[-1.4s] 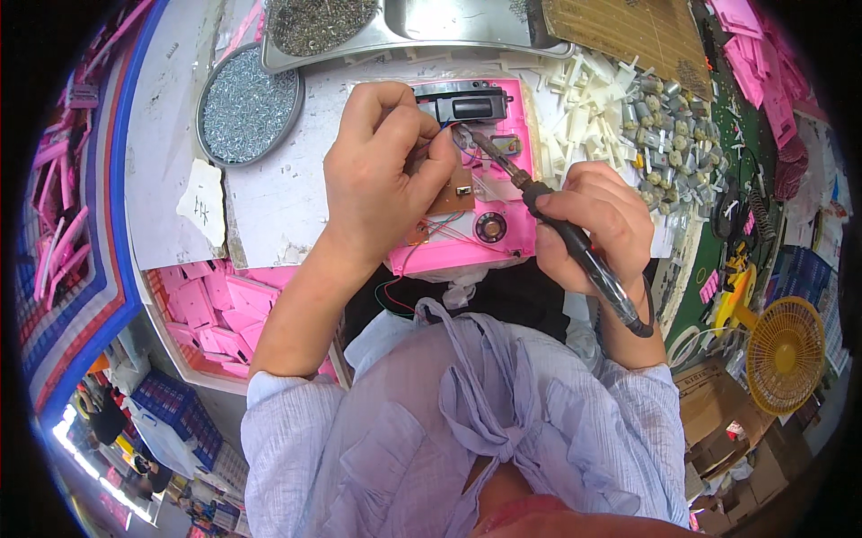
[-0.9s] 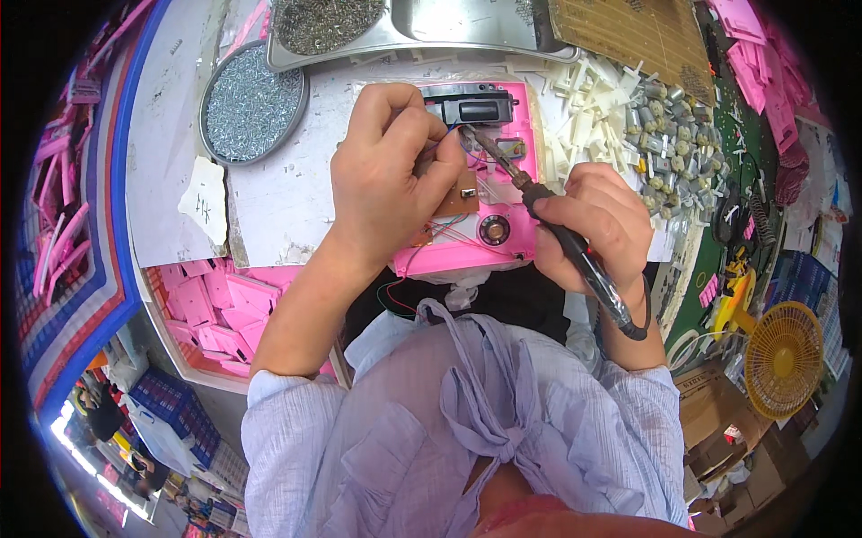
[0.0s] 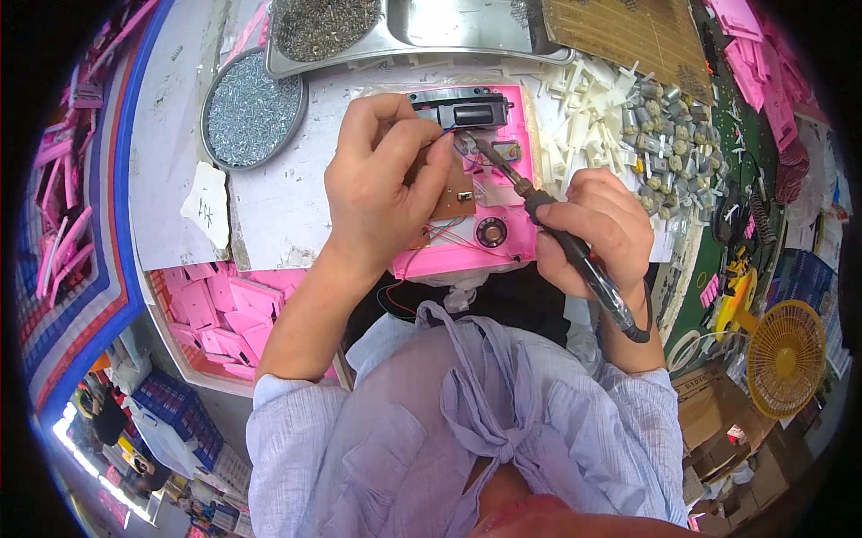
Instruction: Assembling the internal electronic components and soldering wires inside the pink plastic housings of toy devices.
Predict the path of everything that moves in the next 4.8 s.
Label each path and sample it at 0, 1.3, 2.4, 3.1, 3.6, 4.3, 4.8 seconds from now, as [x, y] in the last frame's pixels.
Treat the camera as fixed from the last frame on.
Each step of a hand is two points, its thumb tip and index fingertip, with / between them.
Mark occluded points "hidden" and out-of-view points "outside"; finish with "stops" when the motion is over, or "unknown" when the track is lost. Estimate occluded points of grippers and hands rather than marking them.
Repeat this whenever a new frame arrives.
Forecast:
black soldering iron: [563, 237] [565, 219] [618, 224] [564, 193] [512, 221] [616, 272] [598, 269]
left hand: [445, 141]/[433, 133] [447, 145]/[436, 144] [480, 228]/[494, 192] [487, 199]/[485, 187] [465, 218]/[471, 203] [465, 218]/[476, 206] [462, 222]/[477, 208]
right hand: [540, 221]/[545, 207] [538, 207]/[539, 185] [601, 224]/[620, 200] [531, 201]/[551, 149] [494, 247]/[495, 206] [602, 272]/[607, 240] [571, 263]/[571, 242]

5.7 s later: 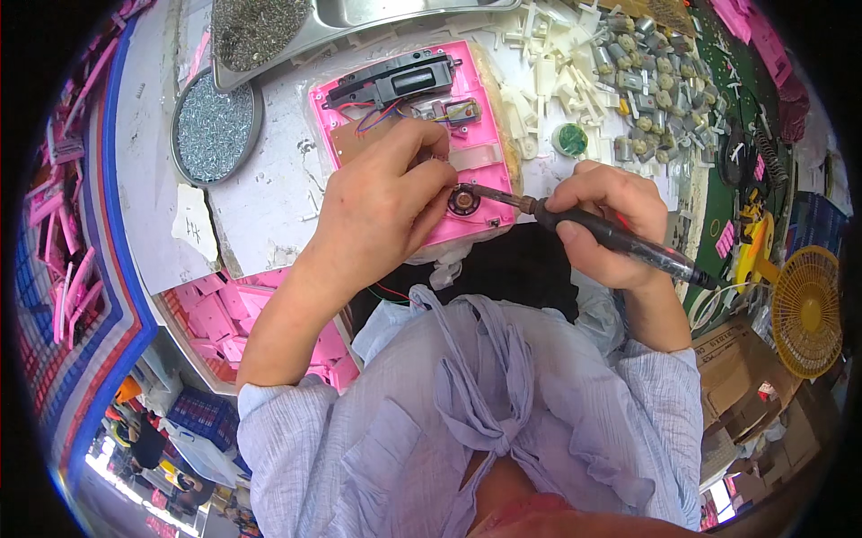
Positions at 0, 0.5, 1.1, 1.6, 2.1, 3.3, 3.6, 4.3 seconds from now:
black soldering iron: [593, 227] [604, 224] [620, 222] [599, 230] [600, 230] hidden hidden hidden
left hand: [440, 194]/[443, 177] [438, 194]/[443, 177] [448, 191]/[454, 177] [440, 198]/[454, 180] [439, 197]/[455, 181] [460, 213]/[465, 193] [379, 183]/[388, 164] [424, 157]/[437, 131]
right hand: [557, 225]/[554, 201] [577, 223]/[576, 194] [595, 221]/[595, 192] [568, 231]/[568, 203] [569, 230]/[567, 198] [775, 220]/[771, 214] [481, 218]/[497, 200] [479, 112]/[497, 102]

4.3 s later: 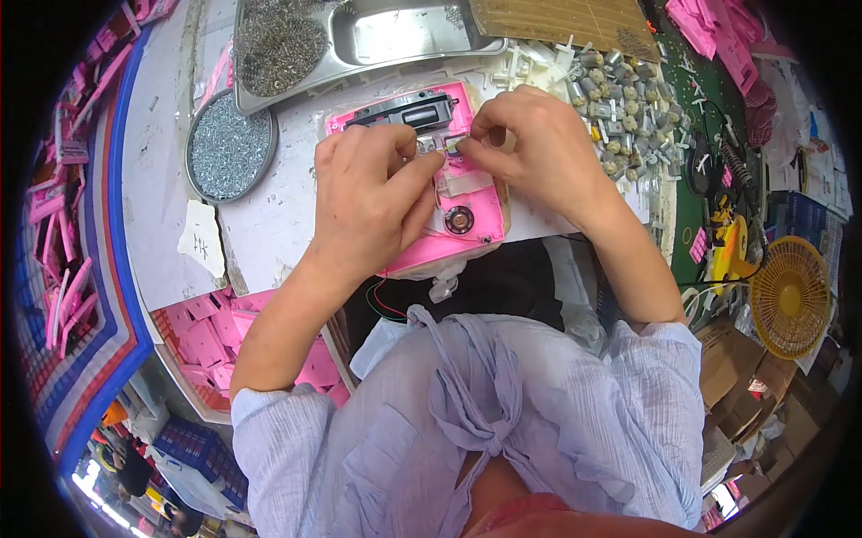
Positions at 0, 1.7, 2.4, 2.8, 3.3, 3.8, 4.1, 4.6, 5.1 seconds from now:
pink plastic back cover: hidden hidden hidden [663, 51] [393, 127] [419, 175] [417, 176] [420, 177] [424, 173]
left hand: [425, 183]/[437, 160] [424, 160]/[432, 147] [471, 126]/[485, 104] [424, 121]/[447, 52] [358, 163]/[333, 115] [399, 198]/[343, 130] [388, 214]/[339, 157] [386, 257]/[358, 193] [316, 227]/[312, 184]
right hand: [471, 144]/[486, 135] [492, 124]/[494, 121] unknown

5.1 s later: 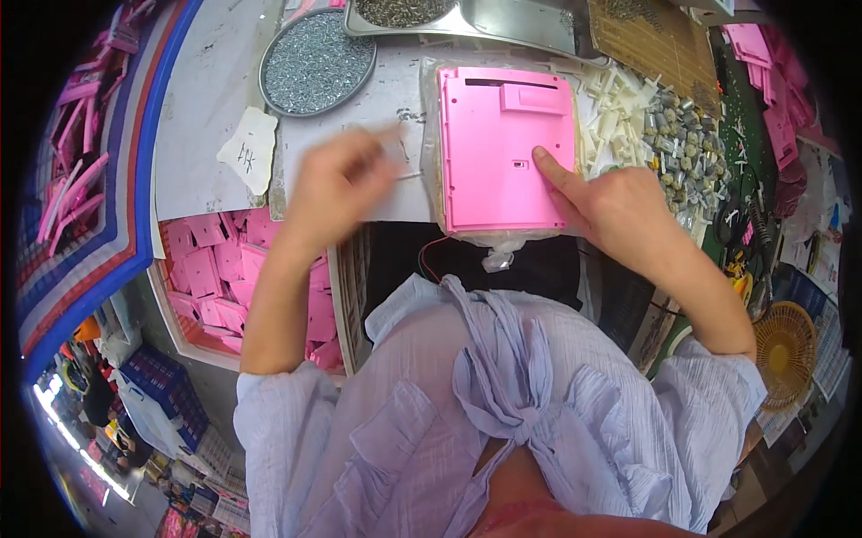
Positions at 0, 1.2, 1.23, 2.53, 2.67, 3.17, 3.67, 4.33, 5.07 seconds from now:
left hand: [388, 167]/[395, 125] [418, 95]/[404, 99] [429, 99]/[413, 100] [306, 87]/[300, 90] [299, 76]/[292, 81] [322, 89]/[318, 88] [525, 193]/[527, 184] [466, 152]/[474, 134] [302, 41]/[281, 56]
right hand: [571, 199]/[542, 154] [422, 11]/[413, 2] [462, 16]/[456, 9] [328, 47]/[330, 40] [312, 46]/[315, 38] [551, 116]/[572, 111] [551, 155]/[557, 134] [640, 120]/[649, 103] unknown

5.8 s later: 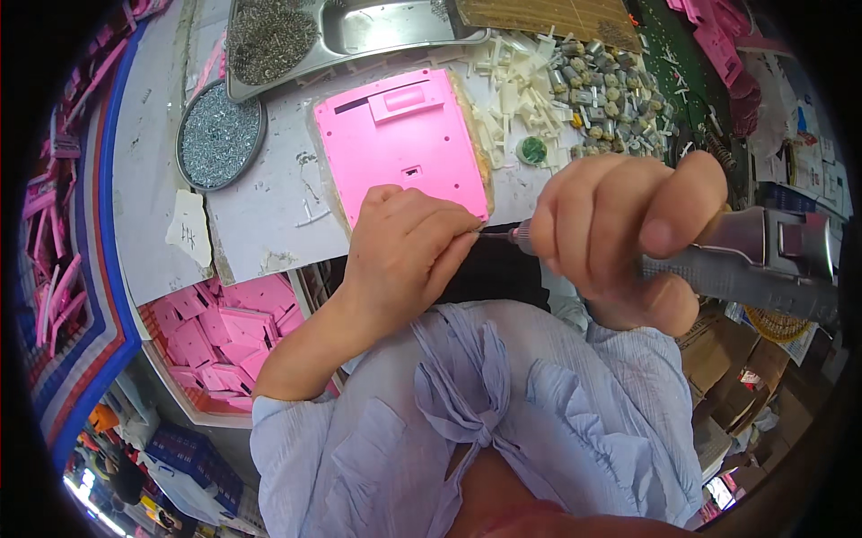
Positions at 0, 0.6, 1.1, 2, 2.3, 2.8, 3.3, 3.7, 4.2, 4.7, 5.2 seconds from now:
gray electric screwdriver: [700, 258] [654, 203] [676, 231] [624, 227] [633, 184] [617, 39] outside [341, 61] outside outside [321, 9]
left hand: [466, 237]/[469, 229] [227, 148]/[219, 143] [209, 128]/[205, 140] [414, 206]/[401, 205] [413, 209]/[400, 208] [416, 210]/[403, 211] [418, 208]/[407, 208] [376, 194]/[366, 183] [372, 203]/[365, 200] [379, 191]/[367, 197] [373, 193]/[363, 192]
right hand: [672, 341]/[663, 230] [595, 244]/[587, 163] [586, 247]/[588, 183] [469, 216]/[508, 201] [488, 214]/[518, 186] [494, 62]/[521, 51] outside [335, 194]/[322, 88] [289, 37]/[268, 19] [259, 87]/[282, 67] [258, 121]/[261, 88]

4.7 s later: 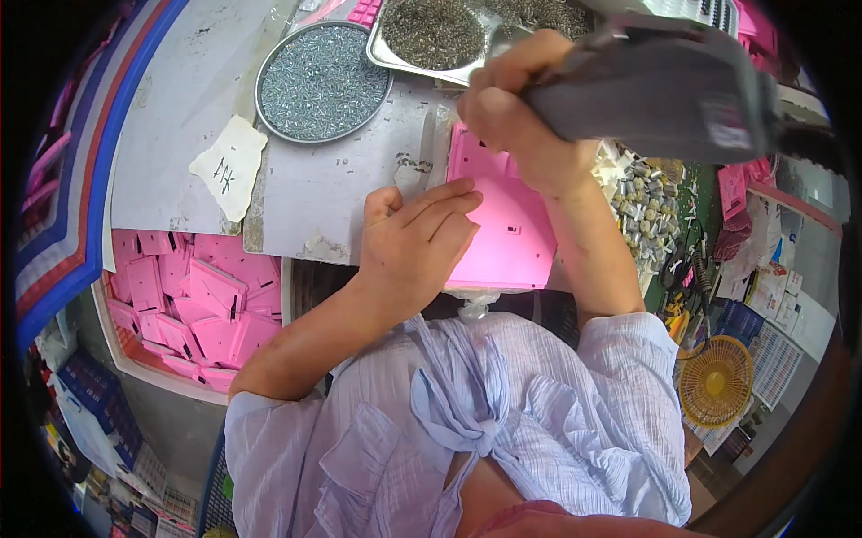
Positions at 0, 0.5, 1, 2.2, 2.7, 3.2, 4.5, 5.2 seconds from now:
gray electric screwdriver: [626, 97] [645, 140] [654, 301] [661, 306] [635, 397] [620, 392] [690, 237] [681, 296]
left hand: [468, 228]/[462, 231] [467, 229]/[462, 225] [461, 249]/[463, 223] [338, 92]/[328, 92] [450, 284]/[449, 274] [448, 301]/[469, 261] unknown
right hand: [483, 95]/[517, 97] [500, 145]/[512, 112] [619, 345]/[610, 259] [572, 288]/[591, 242] [591, 415]/[597, 341] [558, 401]/[564, 331] [621, 199]/[631, 193] [613, 266]/[620, 238]

